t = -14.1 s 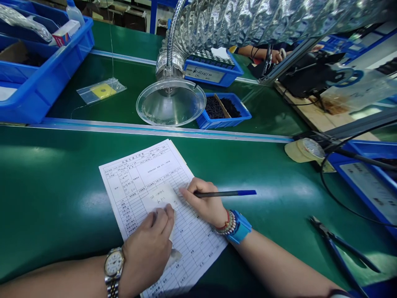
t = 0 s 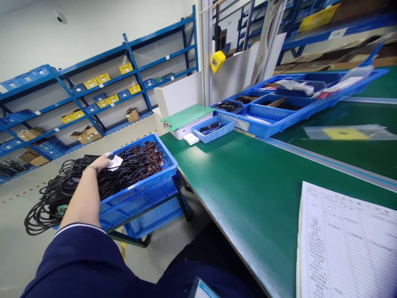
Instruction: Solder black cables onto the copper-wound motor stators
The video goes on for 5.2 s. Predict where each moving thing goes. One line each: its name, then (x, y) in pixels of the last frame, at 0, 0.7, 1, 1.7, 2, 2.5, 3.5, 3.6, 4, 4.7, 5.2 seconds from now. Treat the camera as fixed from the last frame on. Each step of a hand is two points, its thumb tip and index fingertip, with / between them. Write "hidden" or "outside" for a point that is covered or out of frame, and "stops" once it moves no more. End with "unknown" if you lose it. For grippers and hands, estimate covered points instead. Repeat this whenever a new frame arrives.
printed paper form sheets: (350, 252) (350, 252) (371, 270) outside outside outside stops
left hand: (117, 158)/(116, 158) (111, 158)/(111, 157) (154, 159)/(153, 153) (333, 269)/(329, 228) outside outside outside outside outside outside outside

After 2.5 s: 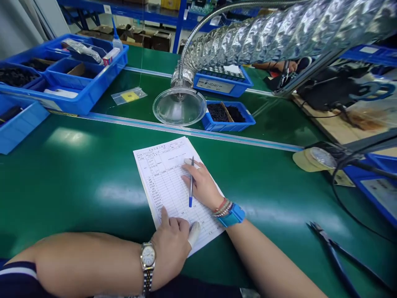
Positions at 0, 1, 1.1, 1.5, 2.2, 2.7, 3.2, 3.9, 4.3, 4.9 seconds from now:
ballpoint pen with blue cap: (192, 182) (205, 189) (207, 191) (207, 190) (208, 193) (209, 188) (212, 180) (216, 188) (221, 184) (219, 187)
left hand: (186, 241)/(197, 225) (185, 230)/(179, 224) (186, 232)/(178, 224) (186, 233)/(181, 224) (184, 231)/(184, 217) (185, 231)/(184, 217) (189, 236)/(188, 210) (191, 239)/(185, 216) (189, 240)/(190, 212) (190, 241)/(190, 211)
right hand: (185, 176)/(182, 168) (174, 192)/(180, 195) (175, 191)/(181, 195) (176, 187)/(187, 198) (176, 188)/(186, 198) (178, 185)/(189, 196) (185, 178)/(189, 179) (187, 187)/(191, 188) (188, 184)/(199, 191) (189, 183)/(200, 193)

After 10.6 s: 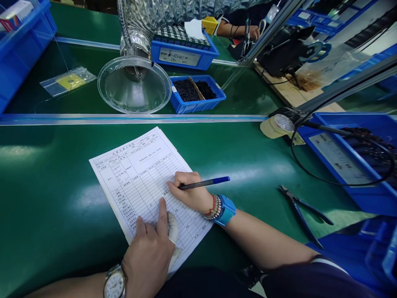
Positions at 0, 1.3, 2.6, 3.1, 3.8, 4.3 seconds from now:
ballpoint pen with blue cap: (201, 183) (206, 177) (208, 176) (202, 186) hidden hidden
left hand: (171, 245)/(169, 215) (170, 245)/(169, 214) (169, 243)/(169, 214) (172, 238)/(168, 214) outside outside
right hand: (171, 183)/(182, 192) (175, 177)/(189, 185) (177, 178)/(189, 186) (181, 167)/(175, 164) (173, 173)/(177, 150) (167, 176)/(162, 159)

